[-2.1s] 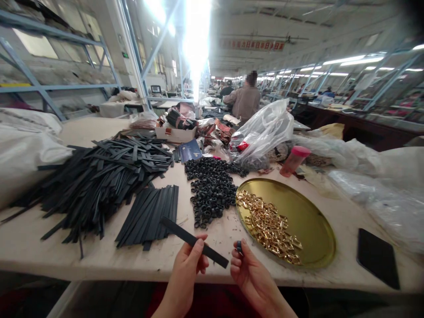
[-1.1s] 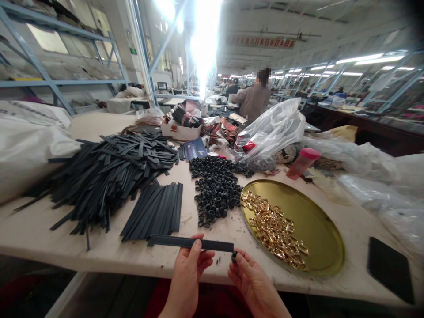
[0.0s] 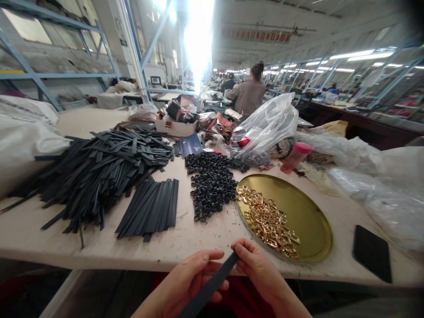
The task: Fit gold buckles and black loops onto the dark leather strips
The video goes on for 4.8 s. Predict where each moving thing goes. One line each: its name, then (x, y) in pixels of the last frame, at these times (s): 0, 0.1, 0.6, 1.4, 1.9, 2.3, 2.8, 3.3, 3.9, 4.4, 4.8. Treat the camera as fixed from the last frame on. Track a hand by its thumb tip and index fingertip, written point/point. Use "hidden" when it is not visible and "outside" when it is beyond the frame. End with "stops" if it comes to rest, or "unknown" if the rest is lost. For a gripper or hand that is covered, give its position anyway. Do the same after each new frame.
dark leather strip: (209, 287) (214, 284) (227, 250) (215, 255) (215, 246) (217, 241) (217, 257) (223, 258) (226, 258) (215, 237) (213, 228)
black loop: (235, 254) (234, 256) (226, 252) hidden hidden hidden hidden hidden hidden hidden hidden
gold buckle: hidden hidden hidden hidden (229, 248) (229, 243) (221, 250) (219, 262) (216, 255) stops
left hand: (218, 263)/(228, 261) (221, 274)/(231, 267) (226, 254)/(226, 253) (220, 243)/(224, 252) (219, 249)/(219, 257) (216, 245)/(217, 256) (220, 259)/(222, 266) (222, 264)/(220, 272) (222, 263)/(218, 271) (215, 239)/(215, 240) (215, 229)/(213, 236)
right hand: (236, 246)/(235, 250) (234, 247)/(236, 254) (233, 242)/(231, 256) (247, 212)/(246, 216) (228, 252)/(228, 247) (227, 246)/(226, 243) (222, 250)/(220, 246) (226, 254)/(223, 260) (223, 260)/(225, 265) (223, 210)/(224, 217) (223, 210)/(224, 213)

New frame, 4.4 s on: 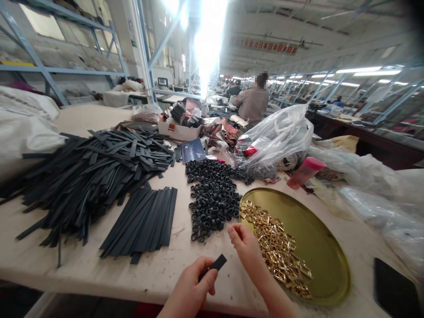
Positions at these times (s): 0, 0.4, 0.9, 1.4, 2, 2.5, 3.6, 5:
dark leather strip: (215, 267) (214, 255) (211, 261) (210, 272) (213, 280) (211, 293) (223, 310) hidden
gold buckle: (214, 293) (213, 291) (212, 289) (211, 292) (214, 279) (212, 290) hidden hidden
black loop: hidden (223, 231) (225, 256) (219, 263) (221, 268) (220, 294) hidden hidden
small clear bag of black loops: hidden hidden hidden hidden hidden hidden outside (164, 149)
left hand: (216, 271)/(215, 271) (215, 257)/(213, 264) (210, 266)/(211, 271) (212, 274)/(211, 283) (217, 286)/(219, 277) (216, 292)/(209, 284) outside/(218, 313) (160, 97)/(161, 108)
right hand: (226, 233)/(226, 240) (226, 231)/(226, 234) (225, 258)/(223, 253) (222, 264)/(219, 268) (222, 269)/(219, 265) (225, 287)/(219, 289) unknown

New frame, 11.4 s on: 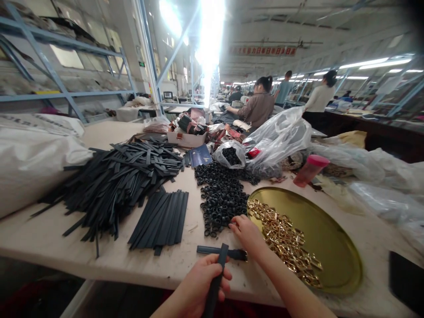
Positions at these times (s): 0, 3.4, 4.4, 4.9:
dark leather strip: (216, 280) (236, 261) (232, 253) (225, 260)
gold buckle: hidden hidden (240, 256) (235, 277)
left hand: (224, 269)/(228, 261) (239, 271)/(235, 276) (241, 260)/(239, 263) (231, 270)/(231, 274)
right hand: (233, 224)/(232, 227) (273, 227)/(269, 231) (236, 252)/(241, 258) (237, 276)/(243, 292)

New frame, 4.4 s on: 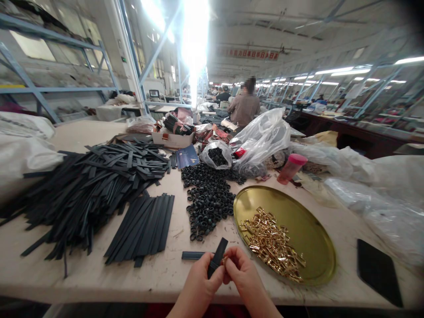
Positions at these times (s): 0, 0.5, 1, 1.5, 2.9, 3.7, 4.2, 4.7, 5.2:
dark leather strip: (217, 259) (208, 267) (218, 275) (226, 284) (228, 295) (211, 256) (211, 246) (221, 285) (216, 291)
gold buckle: (225, 261) (219, 284) (229, 287) (221, 285) (218, 299) hidden hidden hidden hidden
black loop: hidden hidden hidden hidden hidden hidden (219, 247) (227, 281) (224, 278)
left hand: (225, 266)/(223, 268) (215, 278)/(215, 281) (217, 280)/(220, 297) (222, 297)/(224, 305) (220, 298)/(218, 313) (209, 260)/(212, 263) (210, 249)/(210, 256) (222, 288)/(224, 296) (223, 283)/(226, 296)
right hand: (220, 257)/(225, 262) (220, 284)/(227, 299) (230, 289)/(226, 275) (225, 282)/(222, 279) (225, 299)/(226, 299) (218, 233)/(214, 234) (217, 243)/(220, 249) (228, 273)/(220, 279) (224, 280)/(217, 279)

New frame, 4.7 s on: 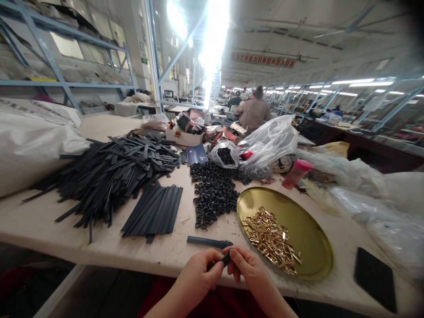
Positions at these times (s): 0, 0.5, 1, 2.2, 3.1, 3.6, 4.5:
dark leather strip: (222, 261) (217, 265) (217, 255) (223, 278) (226, 279) (229, 296) (217, 271)
black loop: (228, 257) (225, 255) (222, 254) (221, 279) (222, 280) hidden hidden
left hand: (223, 263)/(224, 270) (224, 259)/(225, 271) (214, 258)/(216, 250) (224, 290)/(226, 283) (221, 289)/(231, 286) (224, 302)/(230, 306) (216, 277)/(215, 289)
right hand: (229, 250)/(221, 257) (225, 255)/(219, 257) (231, 247)/(221, 257) (221, 274)/(229, 275) (228, 285)/(226, 282) (236, 288)/(229, 287) (224, 266)/(218, 264)

